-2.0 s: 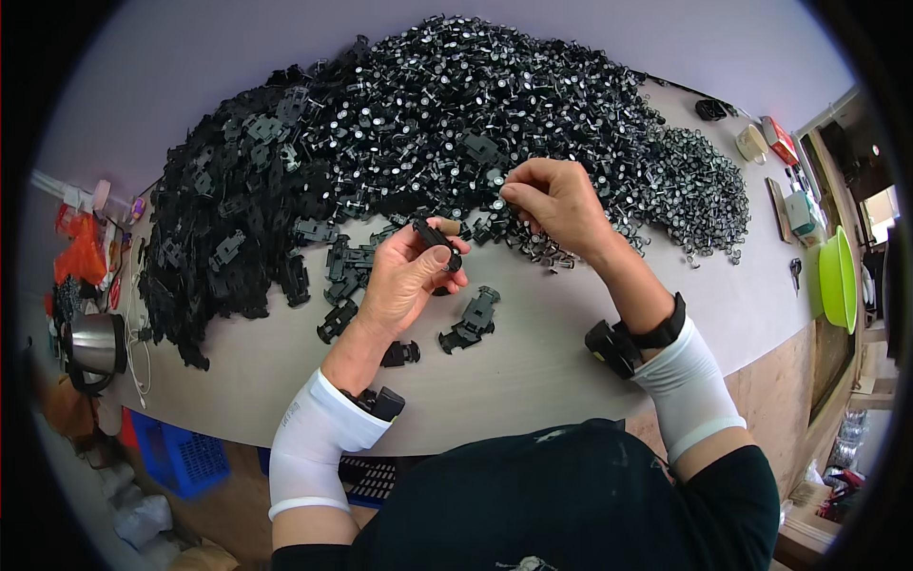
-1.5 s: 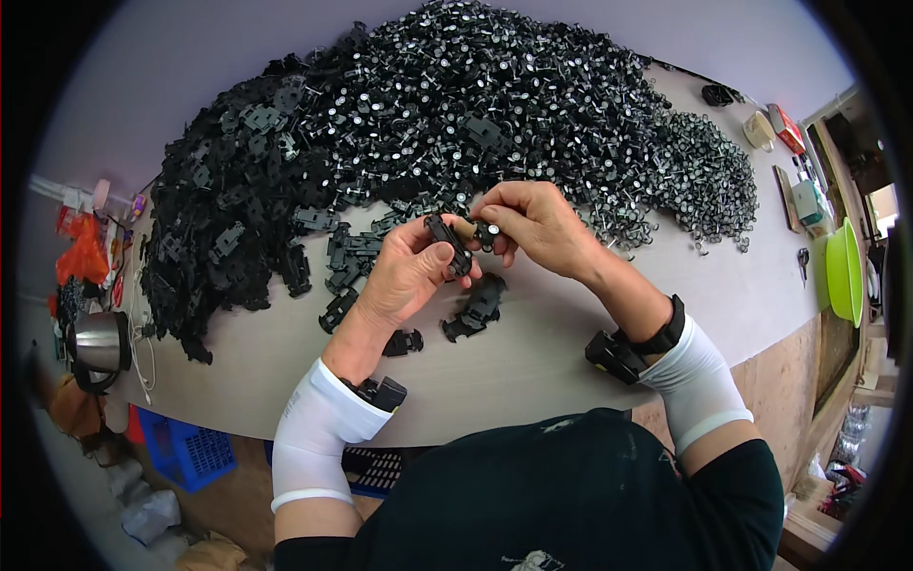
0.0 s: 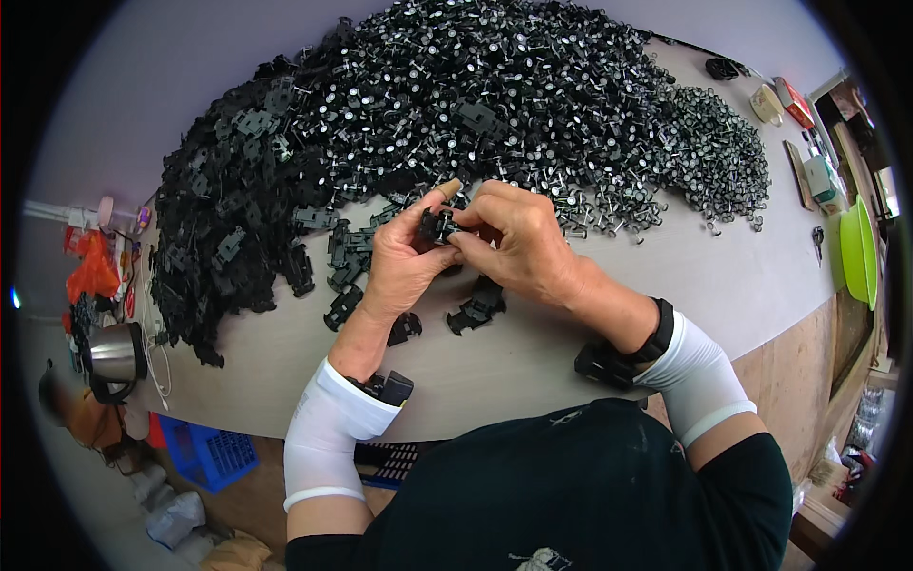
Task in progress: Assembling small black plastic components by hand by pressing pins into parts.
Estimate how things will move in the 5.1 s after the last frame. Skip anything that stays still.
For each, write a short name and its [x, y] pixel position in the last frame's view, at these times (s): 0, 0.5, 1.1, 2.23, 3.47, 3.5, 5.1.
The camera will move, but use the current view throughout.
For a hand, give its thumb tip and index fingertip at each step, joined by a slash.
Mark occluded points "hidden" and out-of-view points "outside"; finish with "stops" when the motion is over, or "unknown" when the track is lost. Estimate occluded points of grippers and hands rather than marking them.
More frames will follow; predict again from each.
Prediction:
black toy car chassis: [432, 228] [435, 232] [445, 243] [437, 391] stops
black toy car chassis: hidden hidden hidden [453, 262] [430, 215] [429, 219] [448, 219]
left hand: [468, 250]/[451, 185] [470, 252]/[456, 181] [433, 214]/[458, 214] [451, 244]/[457, 239] [431, 216]/[445, 207] [431, 216]/[447, 206] [442, 224]/[451, 219]
right hand: [466, 236]/[471, 224] [455, 245]/[468, 228] [457, 246]/[468, 209] [506, 278]/[477, 268] [491, 192]/[492, 184] [489, 201]/[490, 193] [518, 236]/[511, 224]

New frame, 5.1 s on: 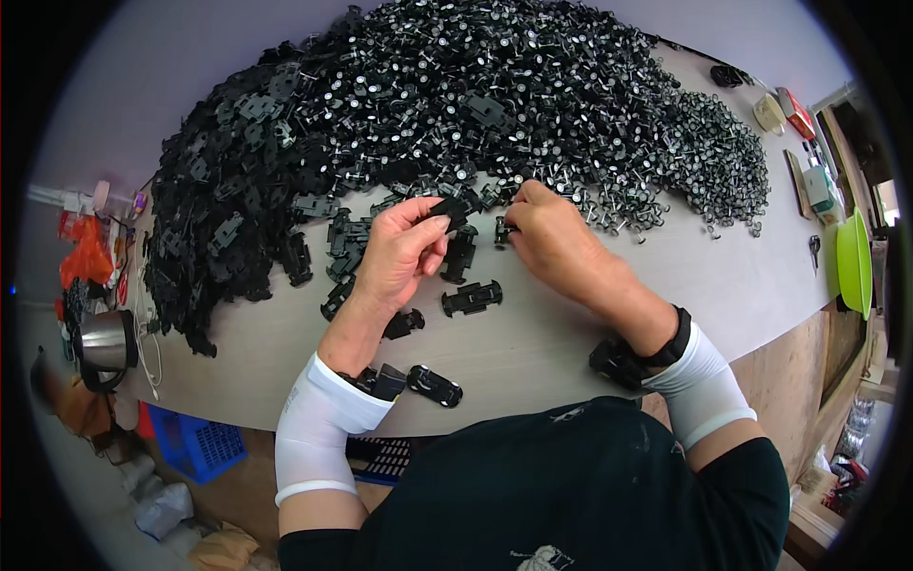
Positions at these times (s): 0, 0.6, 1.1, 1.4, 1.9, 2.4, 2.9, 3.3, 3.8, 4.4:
black toy car chassis: [452, 211] [435, 211] [448, 223] [445, 226] [442, 227] [445, 217] [438, 213] [455, 225] stops
toy motor with wheels: [504, 231] [464, 211] [462, 220] [460, 223] hidden hidden hidden hidden hidden hidden
metal axle pin with wheels: hidden hidden hidden hidden hidden hidden hidden [554, 248] [524, 247] [515, 230]
left hand: [446, 217]/[455, 212] [450, 225]/[449, 178] [475, 239]/[462, 173] [470, 245]/[467, 179] [463, 231]/[469, 209] [443, 214]/[444, 172] [434, 204]/[441, 189] [455, 226]/[467, 203] [450, 224]/[461, 204] [452, 225]/[456, 213]
right hand: [521, 232]/[514, 219] [477, 218]/[471, 208] [486, 227]/[481, 216] [482, 236]/[482, 227] [465, 236]/[471, 225] [505, 187]/[505, 160] [577, 235]/[609, 240] [569, 237]/[574, 232] [532, 270]/[537, 232] [511, 245]/[520, 217]

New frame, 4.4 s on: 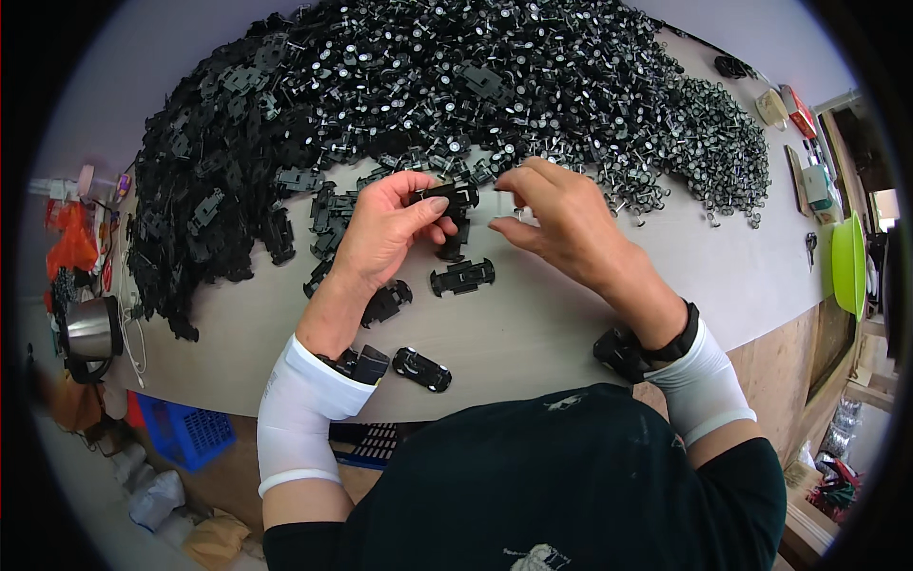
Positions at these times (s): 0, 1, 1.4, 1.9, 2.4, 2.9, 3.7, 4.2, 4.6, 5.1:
black toy car chassis: [444, 197] [478, 369] stops
black toy car chassis: [462, 277] [463, 276] [465, 231] [434, 207] [434, 205] [442, 204] [432, 191] [391, 163] [426, 188] [429, 186]
metal axle pin with wheels: hidden hidden hidden [513, 234] [468, 221] [466, 203] hidden hidden hidden hidden
left hand: [442, 201]/[446, 189] [436, 209]/[439, 199] [464, 224]/[466, 213] [442, 218]/[448, 202] [455, 212]/[456, 204] [437, 189]/[445, 202] [434, 192]/[442, 163] [389, 163]/[401, 148] [419, 187]/[437, 156] [419, 189]/[435, 156]
right hand: [504, 223]/[514, 194] [494, 290]/[493, 267] [497, 254]/[505, 241] [536, 248]/[507, 220] [473, 239]/[473, 225] [481, 224]/[470, 183] [458, 212]/[461, 183] [474, 156]/[451, 133] [461, 144]/[456, 139] [468, 175]/[450, 153]

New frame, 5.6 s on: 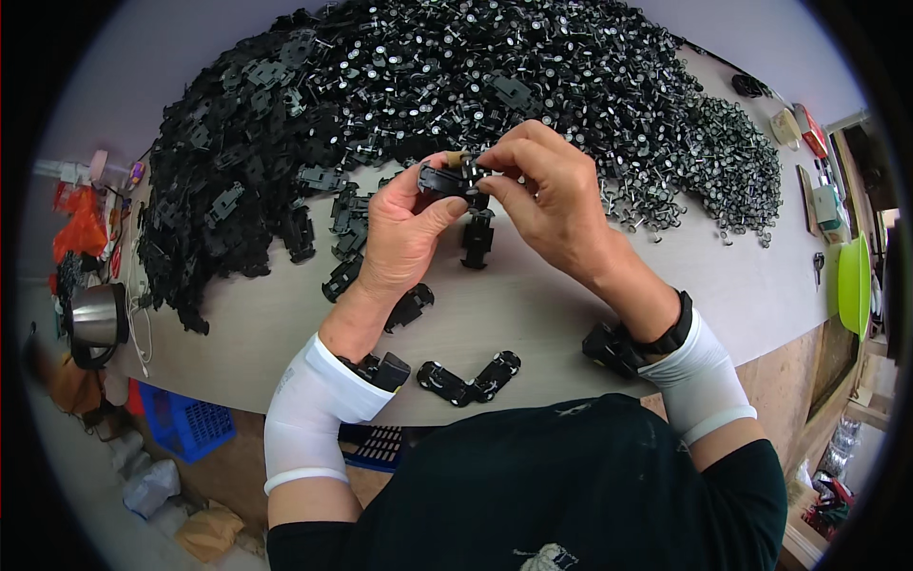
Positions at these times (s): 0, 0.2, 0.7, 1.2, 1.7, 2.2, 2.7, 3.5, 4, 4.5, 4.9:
black toy car chassis: [448, 184] [450, 184] [453, 182] [438, 188] [499, 312] hidden hidden hidden hidden hidden hidden
black toy car chassis: [408, 307] [408, 307] [408, 307] [408, 307] [408, 307] [408, 307] [412, 305] [431, 237] [459, 231] [462, 248] [452, 213]
metal axle pin with wheels: hidden hidden hidden hidden hidden hidden hidden [516, 246] [516, 234] [480, 244] [475, 217]
left hand: [463, 201]/[457, 151] [475, 208]/[460, 147] [479, 212]/[465, 147] [436, 172]/[458, 170] [442, 190]/[450, 179] [423, 210]/[426, 203] [406, 306]/[403, 287] [446, 232]/[453, 196] [453, 237]/[464, 229] [455, 245]/[470, 240] [456, 217]/[464, 194]
right hand: [488, 182]/[491, 164] [480, 198]/[484, 181] [466, 198]/[494, 175] [469, 184]/[483, 172] [536, 313]/[526, 271] [443, 428]/[391, 422] [568, 205]/[572, 188] [536, 268]/[518, 230] [515, 257]/[519, 226] [490, 257]/[475, 220] [476, 233]/[476, 202]

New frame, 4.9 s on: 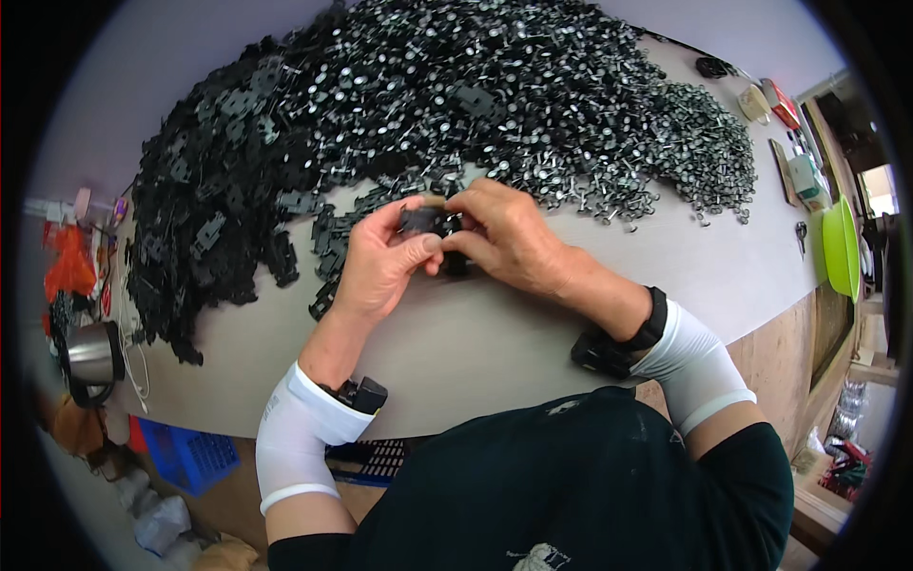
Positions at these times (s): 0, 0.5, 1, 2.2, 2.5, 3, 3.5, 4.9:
black toy car chassis: [429, 223] [418, 224] [424, 234] [422, 245] [428, 240] [410, 224] [408, 227] [423, 296]
toy motor with wheels: hidden hidden [479, 190] [462, 222] [464, 210] [426, 220] [424, 222] hidden
left hand: [433, 226]/[440, 203] [432, 227]/[434, 211] [439, 235]/[440, 217] [416, 253]/[434, 213] [431, 255]/[437, 206] [442, 239]/[428, 180] [448, 250]/[444, 200] [435, 296]/[440, 271]
right hand: [455, 240]/[452, 209] [512, 169]/[505, 153] [497, 198]/[486, 183] [477, 221]/[467, 210] [481, 221]/[467, 205] [444, 234]/[441, 217] [439, 232]/[434, 219] [509, 225]/[505, 213]

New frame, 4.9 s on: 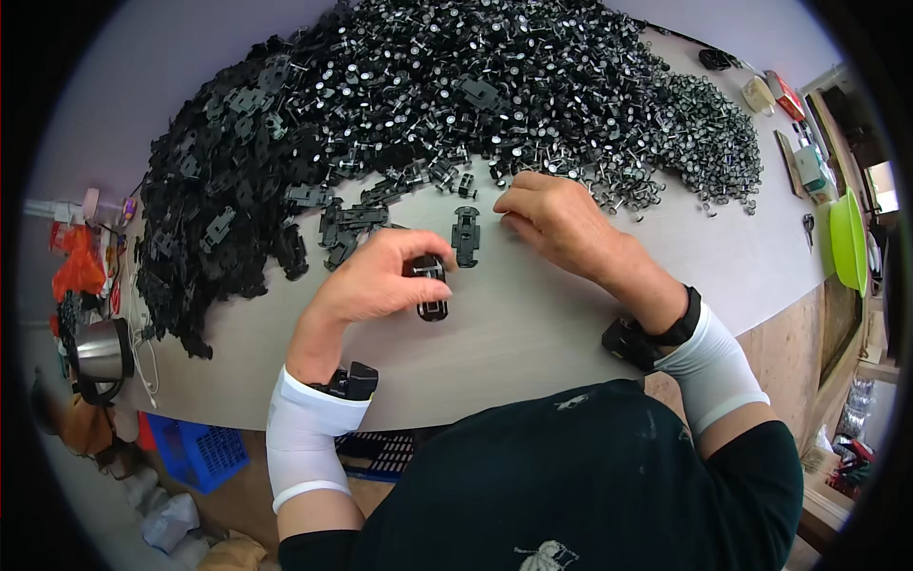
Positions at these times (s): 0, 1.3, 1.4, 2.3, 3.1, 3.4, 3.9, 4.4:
black toy car chassis: [429, 287] [368, 358] stops
black toy car chassis: [465, 237] [441, 263] [433, 245] [441, 244] [413, 201] [418, 210] [435, 225] [409, 212]
metal axle pin with wheels: hidden hidden hidden [465, 237] [434, 210] [451, 206] [456, 222] hidden
left hand: [443, 289]/[447, 264] [439, 270]/[437, 242] [439, 256]/[440, 228] [442, 239]/[450, 238] [421, 206]/[429, 193] [417, 215]/[427, 205] [426, 231]/[442, 221] [425, 223]/[431, 201]
right hand: [515, 218]/[510, 206] [540, 233]/[544, 225] [528, 246]/[531, 237] [478, 250]/[466, 220] [424, 230]/[444, 209] [453, 227]/[454, 195] [466, 236]/[449, 203] [483, 212]/[480, 188]

